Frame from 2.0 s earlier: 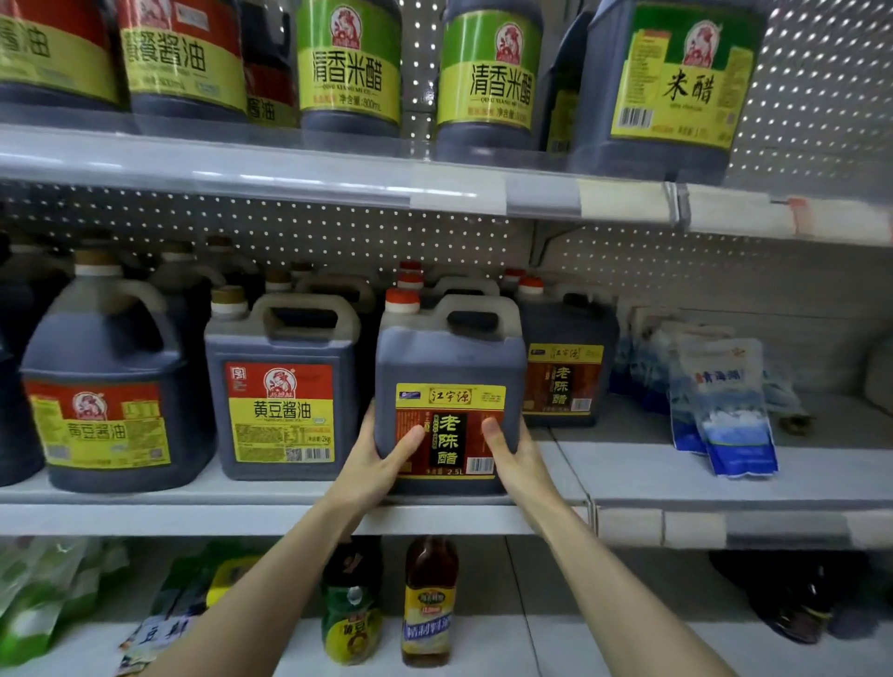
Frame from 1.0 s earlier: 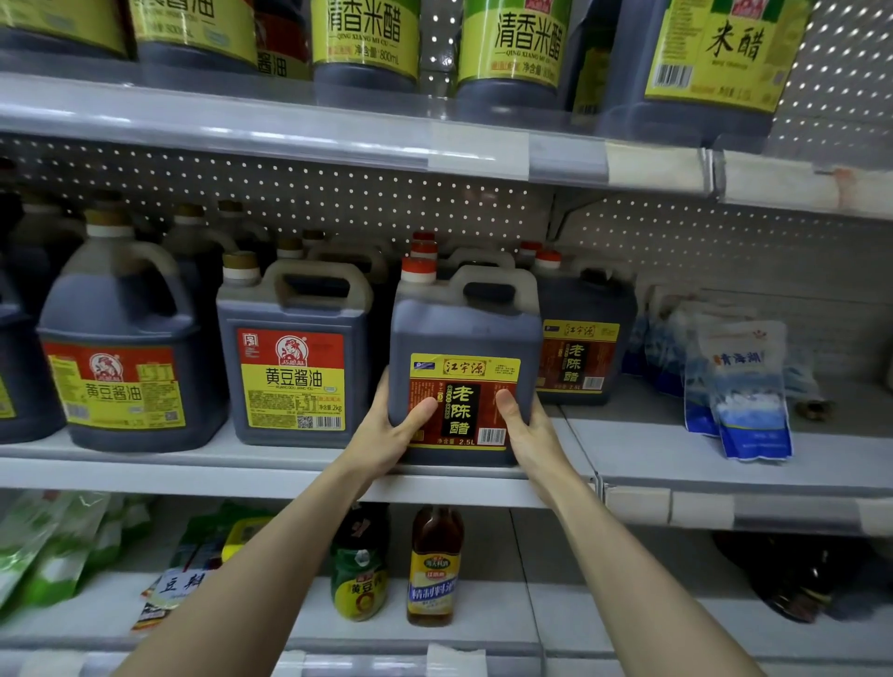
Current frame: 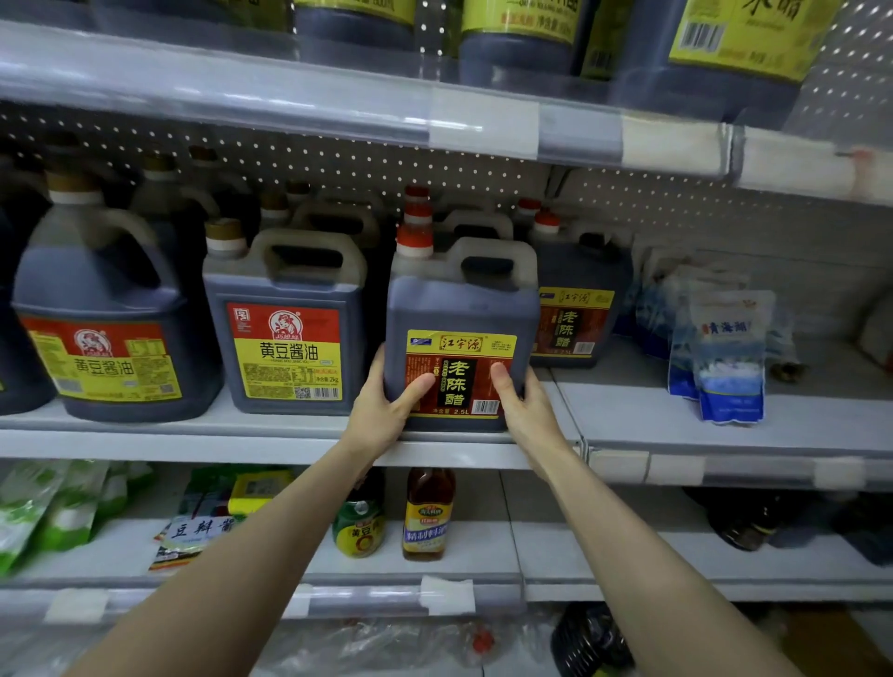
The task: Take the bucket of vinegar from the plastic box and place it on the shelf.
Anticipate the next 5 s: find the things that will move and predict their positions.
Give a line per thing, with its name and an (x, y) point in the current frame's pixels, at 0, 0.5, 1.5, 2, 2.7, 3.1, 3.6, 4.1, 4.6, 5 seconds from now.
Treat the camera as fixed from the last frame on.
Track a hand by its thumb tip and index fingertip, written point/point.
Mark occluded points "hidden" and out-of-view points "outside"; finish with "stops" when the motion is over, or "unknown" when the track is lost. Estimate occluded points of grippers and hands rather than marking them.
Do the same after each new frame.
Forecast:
square vinegar jug with red cap: hidden hidden outside outside outside outside (413, 655) (607, 452) (677, 360) (638, 350)
left hand: (432, 375)/(406, 346) (397, 430)/(377, 411) outside outside outside outside outside/(356, 557) (585, 477)/(527, 342) (677, 374)/(629, 288) (632, 353)/(601, 290)
right hand: (490, 362)/(497, 348) (495, 422)/(511, 394) outside outside outside outside (417, 624)/(451, 624) (678, 342)/(682, 341) (743, 267)/(735, 267) (682, 274)/(677, 271)

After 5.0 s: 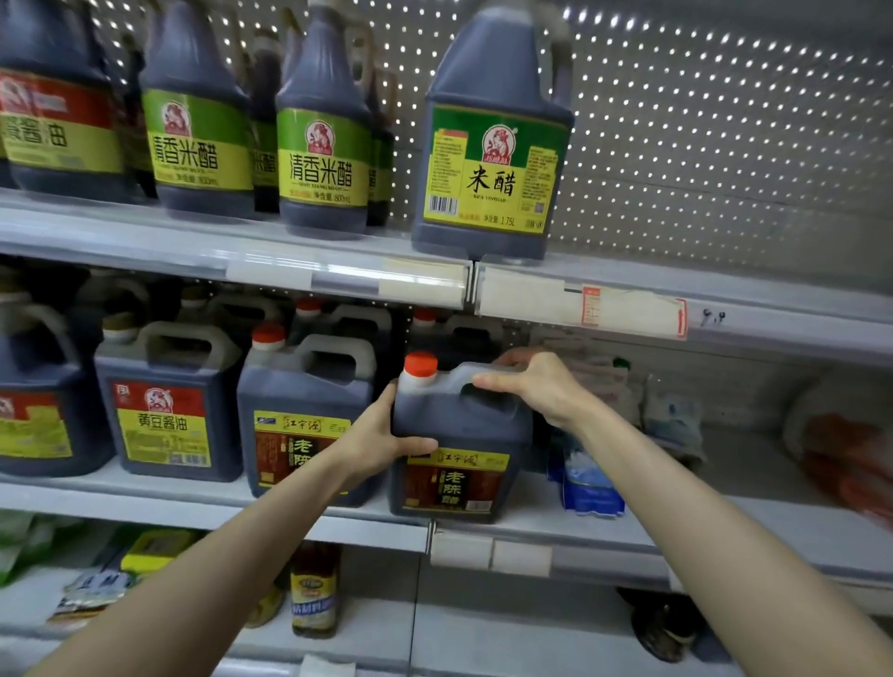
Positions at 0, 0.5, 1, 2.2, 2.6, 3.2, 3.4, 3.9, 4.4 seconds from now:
square vinegar jug with red cap: (459, 440) (451, 434) (447, 433) (450, 431) (450, 430) (450, 430) (450, 430) (449, 433) (437, 443)
left hand: (435, 443)/(425, 384) (419, 423)/(403, 384) (421, 441)/(396, 398) (417, 461)/(403, 431) (418, 460)/(401, 430) (418, 461)/(401, 431) (418, 460)/(399, 431) (415, 461)/(394, 435) (410, 411)/(391, 377)
right hand: (472, 377)/(481, 372) (460, 366)/(470, 361) (472, 408)/(501, 404) (473, 452)/(489, 435) (474, 452)/(490, 435) (475, 452)/(491, 435) (473, 453)/(490, 436) (476, 453)/(499, 429) (486, 406)/(521, 376)

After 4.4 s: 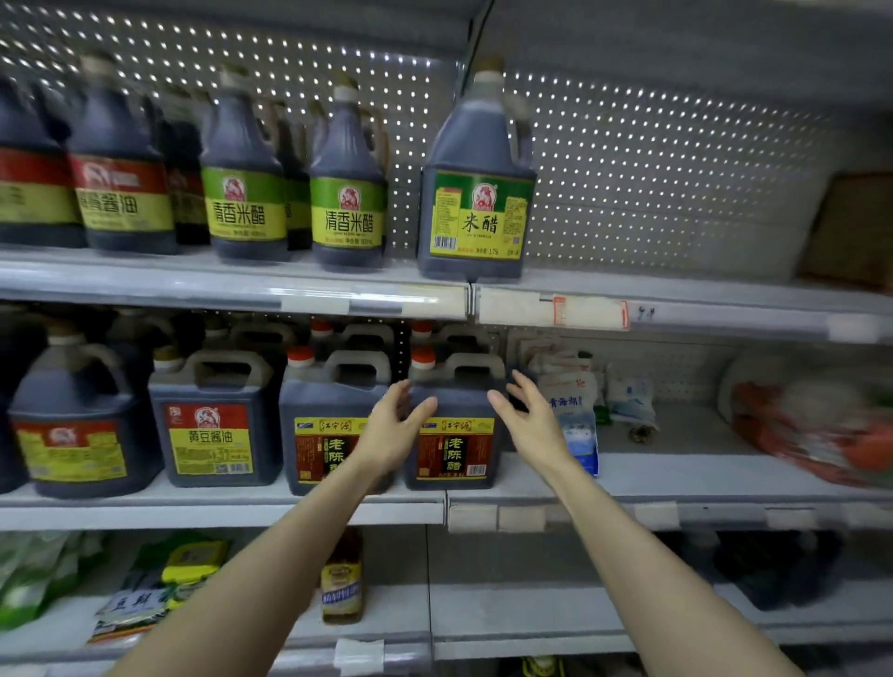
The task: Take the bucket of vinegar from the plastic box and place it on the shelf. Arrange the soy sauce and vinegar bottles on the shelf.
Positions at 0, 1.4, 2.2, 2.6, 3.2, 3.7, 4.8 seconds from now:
right hand: (491, 390)/(514, 366) outside outside outside outside outside outside

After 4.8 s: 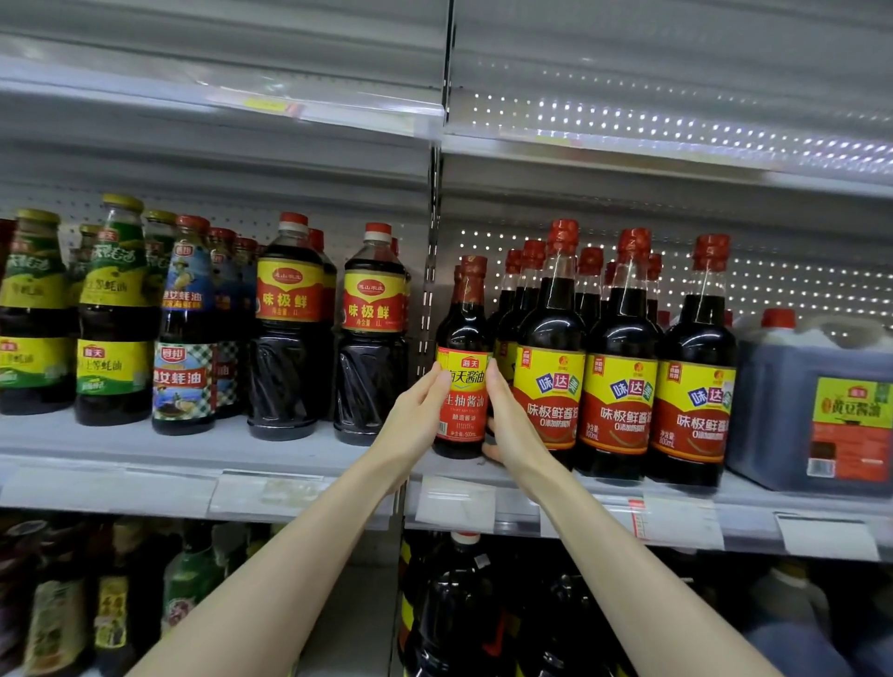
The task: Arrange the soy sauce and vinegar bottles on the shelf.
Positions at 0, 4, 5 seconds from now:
left hand: (449, 369)/(451, 358) (466, 362)/(491, 367) (549, 380)/(571, 388)
right hand: (485, 360)/(481, 355) (562, 373)/(535, 374) (594, 378)/(562, 375)

